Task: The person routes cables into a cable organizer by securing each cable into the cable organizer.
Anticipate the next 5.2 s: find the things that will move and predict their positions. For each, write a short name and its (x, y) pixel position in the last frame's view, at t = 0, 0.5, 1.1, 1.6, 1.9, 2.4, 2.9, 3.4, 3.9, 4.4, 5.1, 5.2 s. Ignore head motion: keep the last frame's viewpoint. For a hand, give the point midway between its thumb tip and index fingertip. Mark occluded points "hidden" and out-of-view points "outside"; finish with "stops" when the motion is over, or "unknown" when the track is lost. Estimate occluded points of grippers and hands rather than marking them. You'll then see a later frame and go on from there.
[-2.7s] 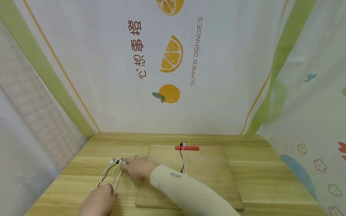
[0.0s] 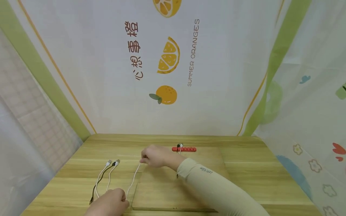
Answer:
white USB cable: (134, 178) (151, 174) (172, 163) (185, 155) (185, 154) (185, 154) (184, 154) (184, 155) (184, 156) (184, 157) stops
left hand: (122, 206) (145, 196) (169, 183) (182, 173) (183, 172) (183, 172) (181, 173) (181, 173) (182, 173) (182, 174) (185, 183) (185, 183)
right hand: (140, 163) (152, 157) (171, 146) (182, 143) (182, 144) (181, 145) (182, 146) (182, 146) (182, 147) (183, 146) stops

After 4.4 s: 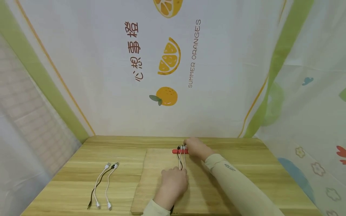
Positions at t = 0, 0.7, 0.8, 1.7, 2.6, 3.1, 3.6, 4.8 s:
white USB cable: (185, 161) (187, 164) (188, 164) (188, 165) (187, 165) (187, 168) stops
left hand: (182, 177) (185, 187) (185, 187) (185, 185) (185, 185) (185, 185) (179, 184) (112, 190)
right hand: (184, 149) (185, 149) (185, 150) (188, 151) (185, 149) (186, 150) (185, 151) (138, 153)

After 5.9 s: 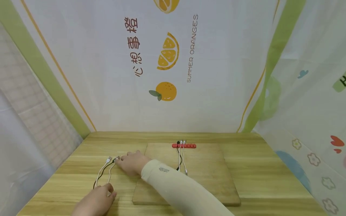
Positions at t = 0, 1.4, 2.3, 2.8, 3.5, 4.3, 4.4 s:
white USB cable: (110, 174) (113, 182) (113, 181) (128, 172) (148, 163) (167, 161) (170, 161)
left hand: (111, 196) (102, 194) (103, 204) (121, 194) (141, 185) (162, 184) (165, 183)
right hand: (114, 165) (114, 168) (124, 166) (132, 150) (151, 143) (165, 143) (168, 142)

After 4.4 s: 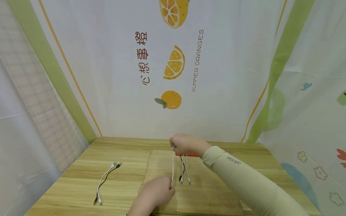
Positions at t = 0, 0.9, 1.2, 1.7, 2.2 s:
white USB cable: (174, 168) (194, 161) (191, 162) stops
left hand: (168, 191) (190, 178) stops
right hand: (171, 150) (190, 147) (189, 149) (188, 151) (191, 151)

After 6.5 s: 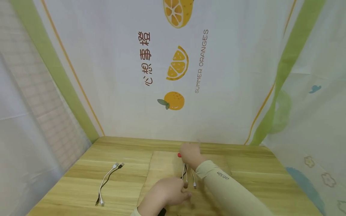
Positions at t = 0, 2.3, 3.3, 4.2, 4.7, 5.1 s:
black USB cable: (105, 182) (124, 177) (129, 176) (159, 168) (180, 167) (191, 161)
right hand: (182, 155) (130, 168) (134, 163) (159, 155) (177, 153) (187, 149)

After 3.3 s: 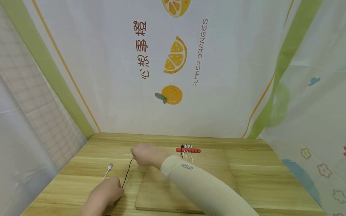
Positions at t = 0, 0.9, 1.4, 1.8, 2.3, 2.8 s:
black USB cable: (128, 172) (158, 164) (180, 161) (190, 155) (196, 158) (196, 158)
left hand: (116, 193) (149, 184) (174, 180) (187, 176) (193, 176) (194, 176)
right hand: (132, 159) (157, 151) (175, 147) (185, 144) (197, 149) (192, 147)

